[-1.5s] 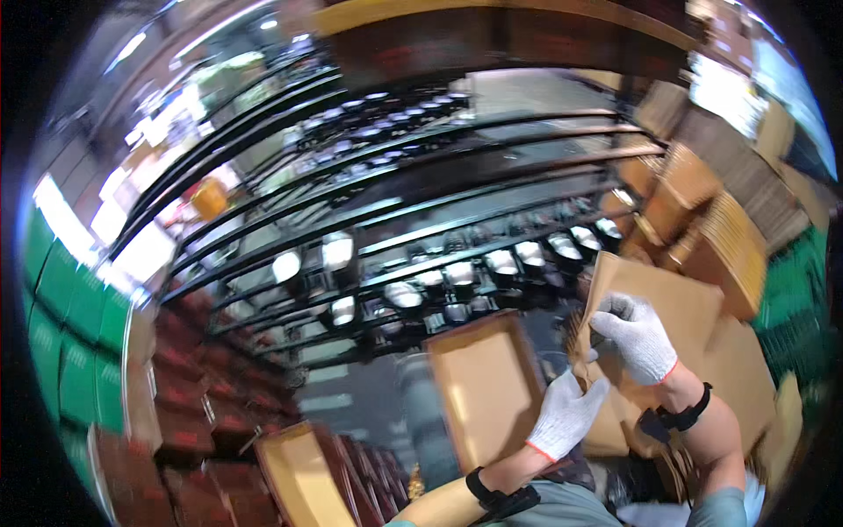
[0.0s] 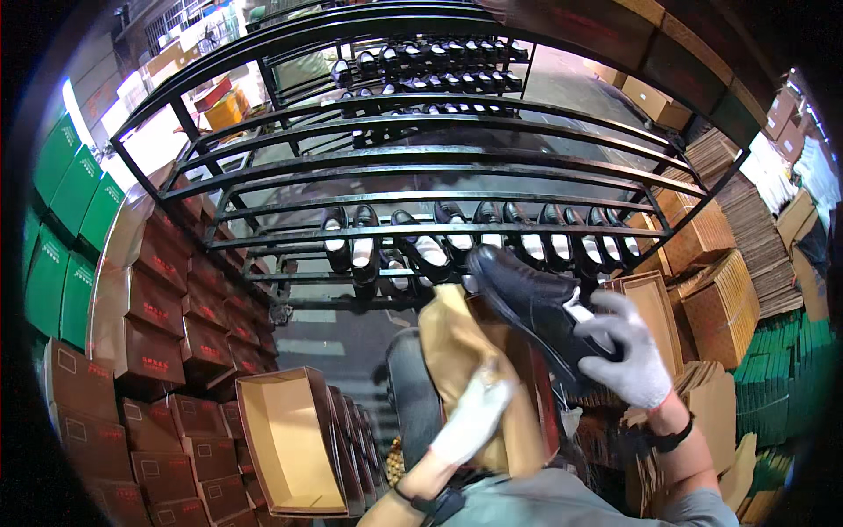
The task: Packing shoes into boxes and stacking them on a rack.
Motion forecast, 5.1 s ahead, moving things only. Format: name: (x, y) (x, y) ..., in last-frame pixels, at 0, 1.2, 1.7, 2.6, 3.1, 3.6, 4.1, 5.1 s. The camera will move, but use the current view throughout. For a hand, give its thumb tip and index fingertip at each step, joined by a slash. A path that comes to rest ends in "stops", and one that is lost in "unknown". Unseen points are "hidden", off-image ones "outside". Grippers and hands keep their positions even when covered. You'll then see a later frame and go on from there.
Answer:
brown shoe box: (520, 382) (531, 378) (511, 385) (502, 353) (502, 353) (496, 376) (499, 375) (684, 0)
gold patterned box lid: (648, 316) (648, 316) (648, 316) (648, 316) (648, 316) (648, 316) (645, 318) (560, 232)
brown wrapping paper sheet: (474, 375) (493, 355) (464, 369) (503, 347) (503, 347) (497, 406) (490, 380) hidden
black leather shoe: (540, 314) (567, 373) (544, 372) (606, 319) (574, 408) (549, 360) (549, 360) hidden
left hand: (506, 389)/(494, 374) (522, 379)/(529, 373) (474, 393)/(444, 370) (609, 393)/(617, 351) (527, 265)/(544, 272) (510, 353)/(500, 313) (482, 416)/(459, 380) (505, 292)/(466, 225)
right hand: (594, 361)/(590, 321) (561, 345)/(563, 354) (535, 403)/(552, 397) (626, 338)/(595, 319) (623, 406)/(603, 370) (577, 350)/(581, 326) (669, 374)/(669, 374) (653, 366)/(652, 264)

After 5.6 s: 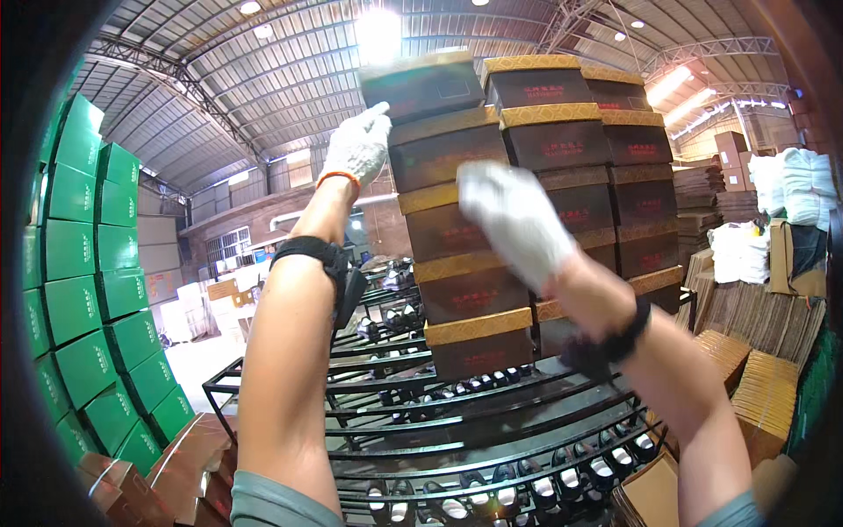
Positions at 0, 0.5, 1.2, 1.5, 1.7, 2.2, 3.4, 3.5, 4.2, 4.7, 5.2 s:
brown wrapping paper sheet: hidden (747, 511) (717, 519) outside outside outside outside outside outside outside outside
black leather shoe: hidden hidden (635, 437) (635, 437) (635, 437) hidden (626, 448) (627, 448) (628, 452) (603, 487) (596, 494)
black leather shoe: hidden hidden (614, 447) (614, 447) (614, 447) hidden (606, 464) (607, 464) (605, 471) (589, 502) (581, 503)
left hand: (377, 117)/(375, 103) (356, 491)/(337, 466) outside outside outside outside outside outside outside outside outside

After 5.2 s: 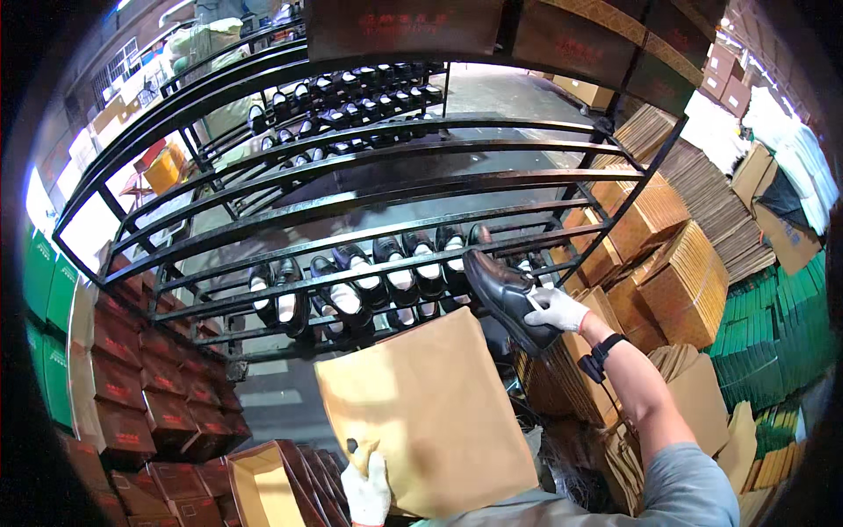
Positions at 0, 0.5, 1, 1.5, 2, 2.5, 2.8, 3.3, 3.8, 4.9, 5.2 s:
brown shoe box: (414, 392) (414, 392) (414, 392) (448, 423) (458, 409) (422, 422) (473, 432) hidden hidden hidden hidden
gold patterned box lid: (599, 349) (599, 349) (599, 349) (599, 349) (599, 336) (483, 412) (479, 431) (455, 427) (420, 414) hidden hidden
brown wrapping paper sheet: (424, 415) (427, 416) (434, 414) (434, 420) (445, 438) hidden hidden hidden hidden hidden hidden
brown wrapping paper sheet: (698, 402) (698, 402) (698, 402) (698, 402) (698, 402) (698, 402) (698, 402) (698, 402) (699, 410) (420, 397) (366, 388)
black leather shoe: (516, 296) (555, 312) (520, 343) (501, 380) (481, 413) hidden hidden hidden hidden hidden hidden
black leather shoe: (501, 306) (540, 333) hidden hidden hidden hidden hidden hidden hidden hidden hidden
left hand: (381, 454)/(379, 444) (369, 448)/(372, 440) (490, 435)/(470, 416) (517, 482)/(519, 458) (443, 400)/(436, 358) (444, 498)/(407, 450) (428, 399)/(410, 364) (386, 392)/(374, 368) (277, 500)/(264, 484) (364, 443)/(346, 435) (355, 457)/(332, 446)
right hand: (528, 320)/(522, 307) (580, 353)/(565, 333) (569, 414)/(568, 382) (496, 381)/(458, 364) (596, 377)/(601, 377) (556, 445)/(564, 403) (515, 402)/(525, 337) (475, 362)/(483, 317) (659, 434)/(666, 431) (475, 278)/(496, 264) (446, 258)/(462, 257)

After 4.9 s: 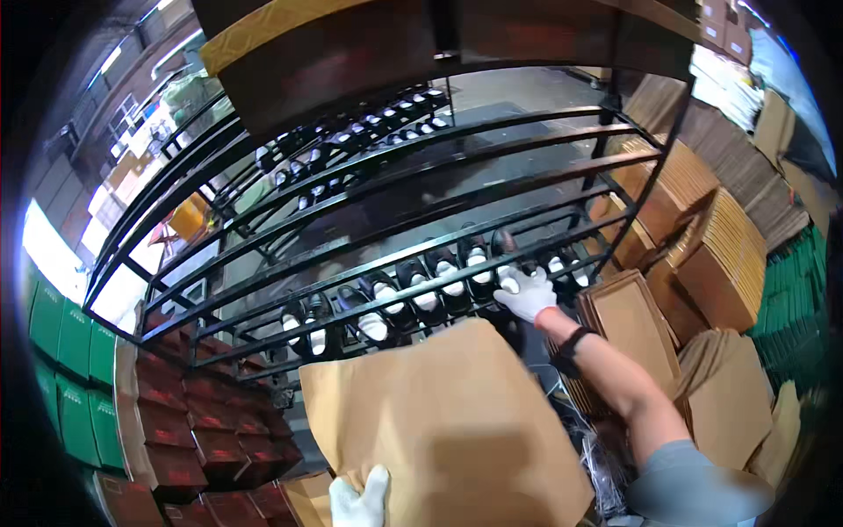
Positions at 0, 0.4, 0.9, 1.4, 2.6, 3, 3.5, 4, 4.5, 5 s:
brown shoe box: (315, 523) (315, 523) (315, 523) (315, 523) (471, 432) (459, 431) hidden hidden hidden (164, 70)
gold patterned box lid: (632, 329) (632, 329) (632, 329) (632, 329) (649, 332) (572, 376) (457, 475) (504, 445) (254, 376) (108, 58)
brown wrapping paper sheet: (441, 428) (394, 418) (417, 432) (423, 455) (441, 494) (423, 478) hidden hidden hidden hidden
black leather shoe: (507, 263) (509, 261) (572, 332) (579, 372) (485, 431) (485, 431) hidden hidden hidden hidden
black leather shoe: (477, 266) (478, 270) (556, 347) hidden hidden hidden hidden hidden hidden hidden
left hand: (392, 472)/(377, 463) (386, 483)/(367, 471) (371, 478)/(363, 463) (464, 479)/(451, 451) (427, 419)/(396, 372) (410, 462)/(378, 422) (409, 449)/(379, 400) (446, 395)/(429, 361) (183, 261)/(194, 224) (118, 194)/(105, 170)
right hand: (502, 290)/(522, 271) (477, 266)/(494, 262) (574, 350)/(568, 347) (594, 448)/(591, 372) (652, 368)/(650, 344) (666, 396)/(628, 377) (514, 458)/(519, 364) (549, 395)/(557, 326) outside/(347, 334) (103, 62)/outside

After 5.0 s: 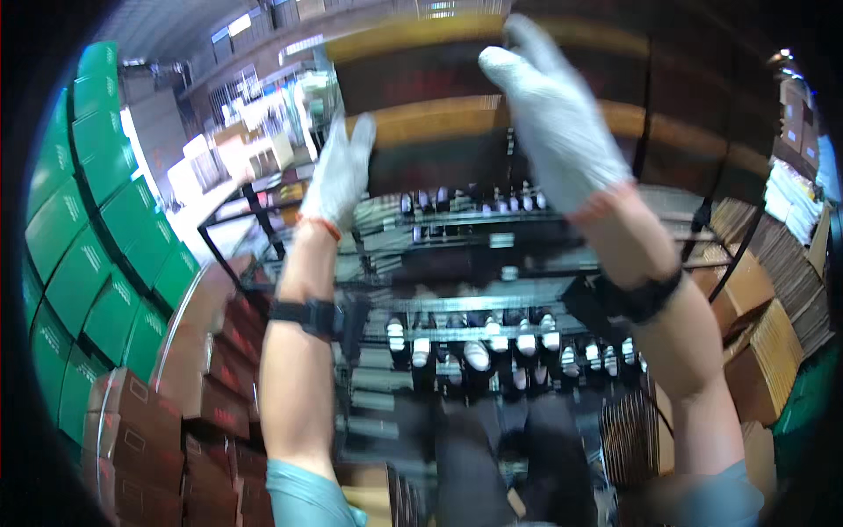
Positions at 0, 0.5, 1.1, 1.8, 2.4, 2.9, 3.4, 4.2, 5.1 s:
brown shoe box: (364, 487) (357, 484) (555, 463) hidden hidden hidden (538, 463) (543, 463) (557, 468)
gold patterned box lid: (682, 405) (682, 405) (682, 405) (682, 405) (682, 405) (682, 405) (682, 405) (744, 387) (565, 468)
brown wrapping paper sheet: (746, 480) (745, 479) (740, 469) (490, 450) (483, 454) (491, 460) (534, 471) (534, 471) hidden
black leather shoe: hidden hidden hidden (555, 323) (582, 378) (618, 432) (594, 412) (568, 454) hidden
black leather shoe: hidden hidden hidden (527, 331) (568, 383) (543, 463) hidden hidden hidden
left hand: (367, 149)/(349, 120) (400, 507)/(387, 502) (547, 492)/(561, 451) (446, 481)/(441, 483) (430, 472)/(429, 469) (474, 483)/(476, 468) outside/(603, 514) (507, 520)/(491, 487) (531, 506)/(505, 461)
right hand: (500, 65)/(509, 39) (719, 511)/(724, 511) (708, 454)/(703, 455) (529, 331)/(537, 333) (576, 389)/(586, 384) (624, 477)/(622, 461) (559, 447)/(560, 445) (739, 432)/(738, 432) (585, 493)/(613, 441)

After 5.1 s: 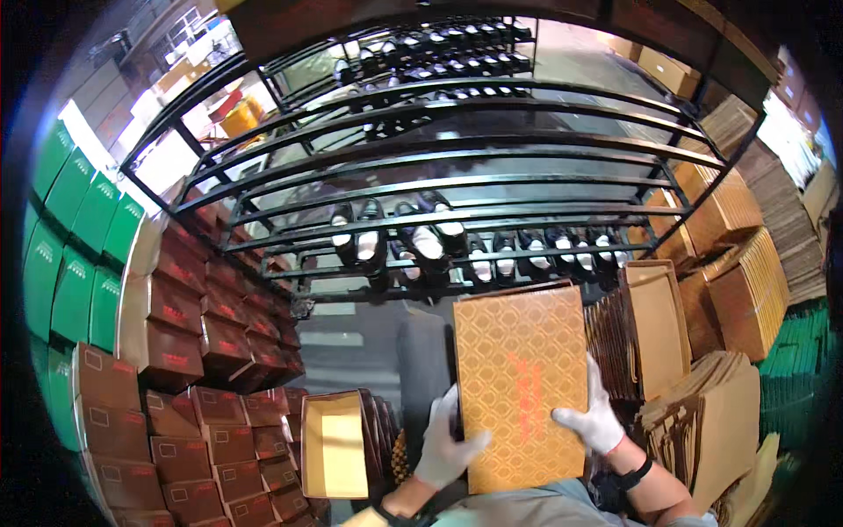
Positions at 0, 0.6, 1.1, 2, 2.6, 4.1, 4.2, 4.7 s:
brown shoe box: (518, 382) (491, 383) hidden hidden hidden hidden hidden hidden
brown shoe box: (335, 444) (335, 444) (338, 423) (530, 397) (489, 352) stops
gold patterned box lid: (522, 389) (483, 390) (499, 378) hidden hidden hidden hidden hidden
brown wrapping paper sheet: (722, 428) (722, 428) (722, 428) (735, 428) (625, 359) (436, 383) (433, 383) (429, 335)
pair of black leather shoes: (432, 231) (432, 231) (432, 231) (432, 231) (432, 231) (575, 332) (561, 339) (511, 365)
left hand: (489, 432)/(453, 376) (465, 371)/(447, 317) (356, 440)/(334, 425) (433, 409)/(463, 387) (619, 388)/(612, 354) (323, 417)/(341, 399) (327, 421)/(345, 403) (495, 425)/(482, 386)
right hand: (552, 416)/(582, 350) (558, 337)/(552, 299) (529, 392)/(532, 351) (703, 433)/(705, 434) (639, 270)/(624, 266) (635, 407)/(611, 334) (624, 421)/(604, 347) (549, 463)/(537, 388)

